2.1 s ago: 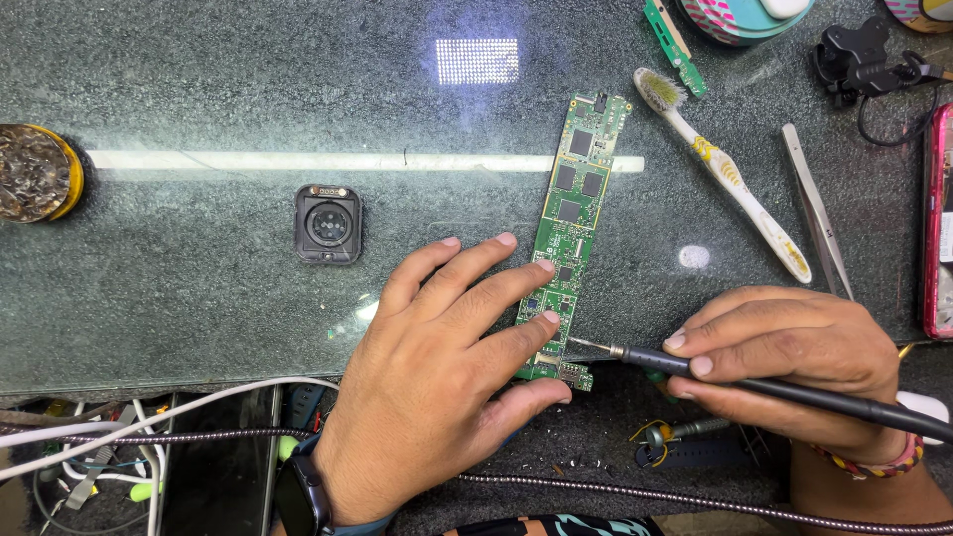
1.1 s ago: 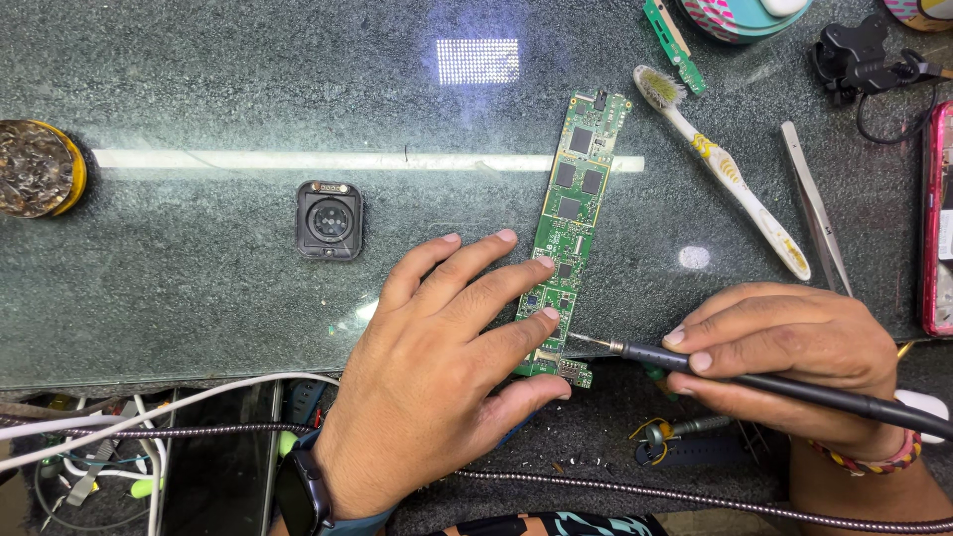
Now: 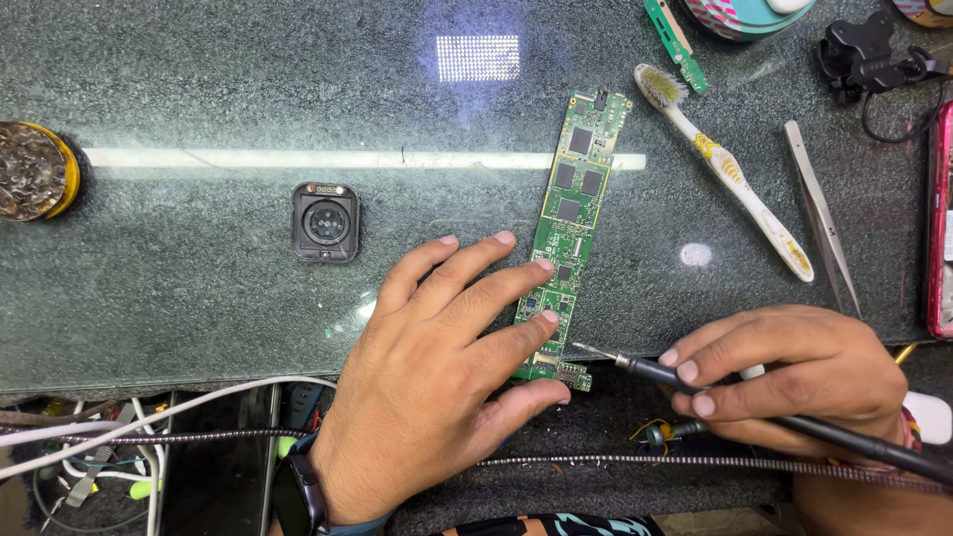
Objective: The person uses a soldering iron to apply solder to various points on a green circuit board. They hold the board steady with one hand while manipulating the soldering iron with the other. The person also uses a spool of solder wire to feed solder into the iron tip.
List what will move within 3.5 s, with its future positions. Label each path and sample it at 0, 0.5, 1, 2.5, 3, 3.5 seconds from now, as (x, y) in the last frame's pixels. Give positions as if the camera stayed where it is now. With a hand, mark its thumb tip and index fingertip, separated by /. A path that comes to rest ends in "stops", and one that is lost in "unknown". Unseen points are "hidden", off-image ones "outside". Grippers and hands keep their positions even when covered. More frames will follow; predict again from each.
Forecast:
black soldering iron: (774, 414) (775, 416) (781, 409) (782, 395) stops
right hand: (698, 418)/(714, 404) (699, 413)/(722, 408) (712, 411)/(739, 410) (706, 401)/(740, 387) stops

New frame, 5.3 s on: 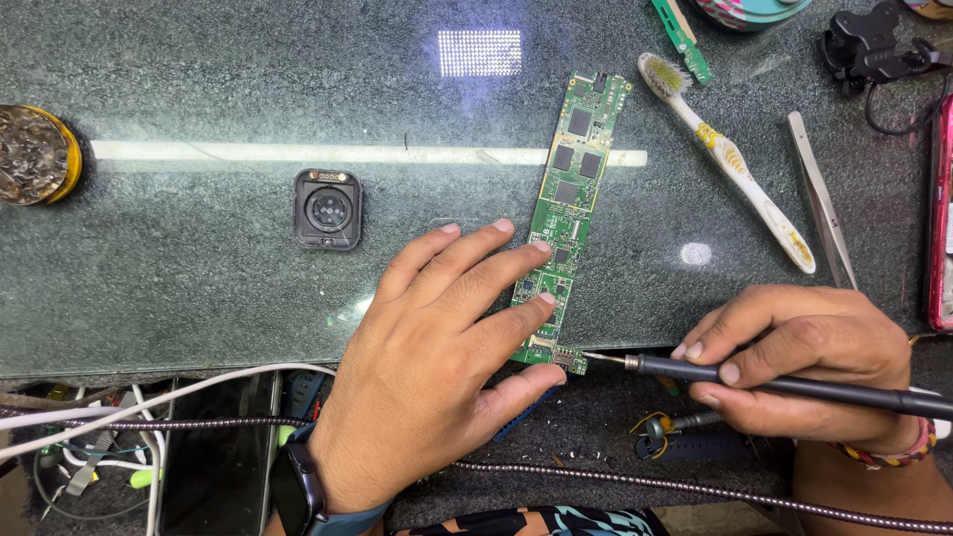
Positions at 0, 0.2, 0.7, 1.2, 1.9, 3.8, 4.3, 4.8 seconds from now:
long green circuit board: (564, 220) (566, 223) (573, 237) (576, 242) (575, 241) (576, 241) (575, 242) (574, 250)
black soldering iron: (783, 386) (784, 382) (773, 376) (775, 365) (773, 369) (775, 365) (776, 365) (793, 367)
left hand: (554, 385)/(545, 309) (556, 388)/(547, 312) (555, 399)/(548, 331) (555, 408)/(549, 334) (556, 406)/(548, 336) (556, 405)/(548, 336) (553, 406)/(548, 336) (564, 384)/(546, 306)
right hand: (706, 390)/(736, 378) (711, 387)/(741, 373) (700, 381)/(731, 360) (705, 369)/(731, 348) (702, 375)/(733, 355) (703, 364)/(734, 347) (703, 366)/(733, 349) (720, 361)/(751, 349)

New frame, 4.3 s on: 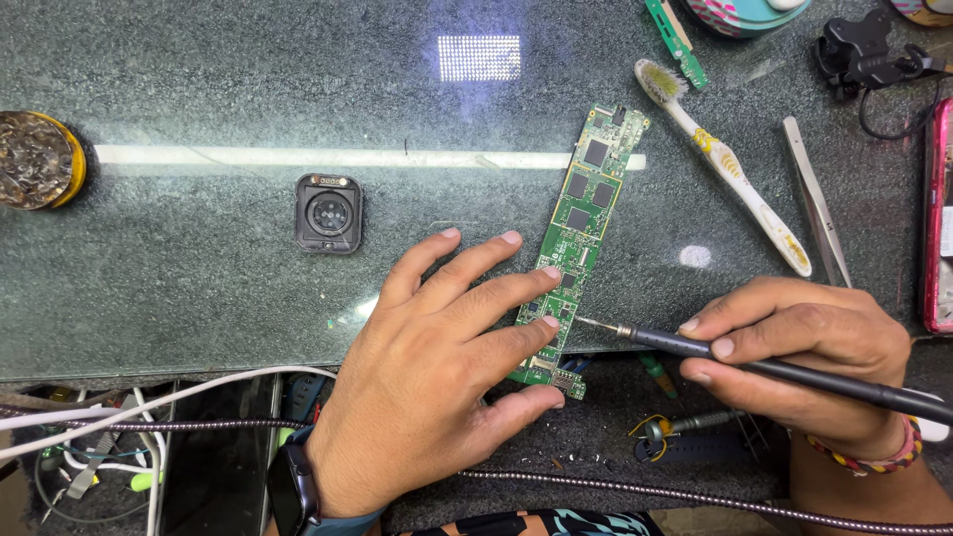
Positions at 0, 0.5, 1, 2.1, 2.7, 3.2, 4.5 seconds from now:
long green circuit board: (573, 246) (572, 254) (570, 276) (565, 296) (563, 296) (564, 297) (556, 337)
black soldering iron: (773, 368) (790, 369) (793, 368) (794, 369) (794, 362) (788, 358) (789, 351)
left hand: (552, 409)/(547, 339) (563, 386)/(545, 309) (559, 376)/(542, 335) (535, 352)/(551, 311) (534, 354)/(549, 307) (534, 358)/(549, 310) (545, 361)/(555, 321)
right hand: (701, 368)/(731, 352) (718, 364)/(748, 351) (715, 362)/(747, 350) (713, 361)/(744, 348) (714, 352)/(746, 342) (708, 347)/(739, 338) (710, 337)/(737, 325)

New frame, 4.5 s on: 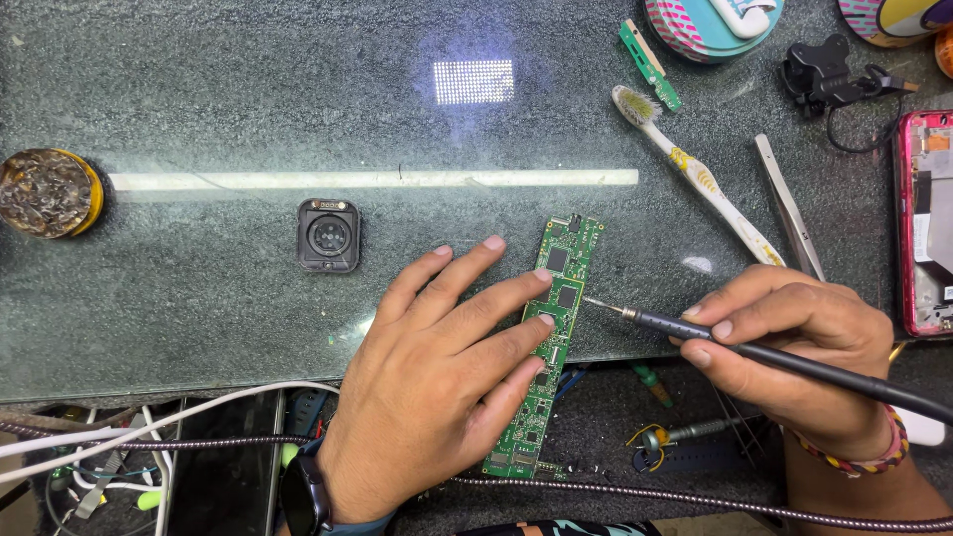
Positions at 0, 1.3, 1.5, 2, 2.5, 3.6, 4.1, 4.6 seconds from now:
long green circuit board: (545, 347) (544, 346) (543, 347) (545, 359) (544, 367) hidden (543, 371) (542, 370)
left hand: (535, 371)/(543, 332) (533, 373)/(541, 337) (532, 373)/(541, 340) (540, 367)/(550, 313) (541, 367)/(545, 316) unknown
right hand: (697, 346)/(722, 334) (698, 333)/(719, 316) (699, 332)/(719, 315) (708, 338)/(730, 332) (702, 354)/(737, 346) (693, 348)/(720, 339) stops

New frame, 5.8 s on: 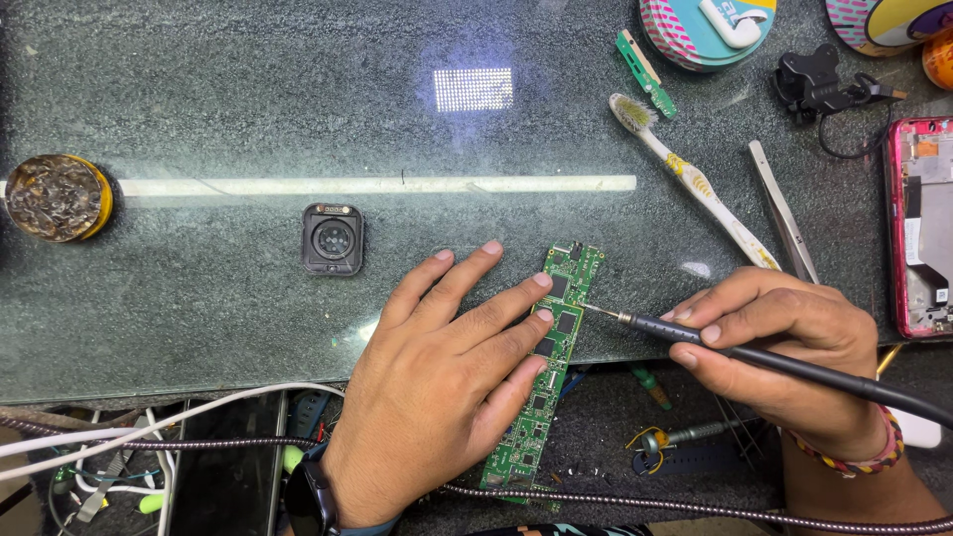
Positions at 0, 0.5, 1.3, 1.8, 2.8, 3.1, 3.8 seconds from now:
long green circuit board: hidden (542, 371) (541, 370) (542, 370) (536, 393) (533, 393) (527, 401)

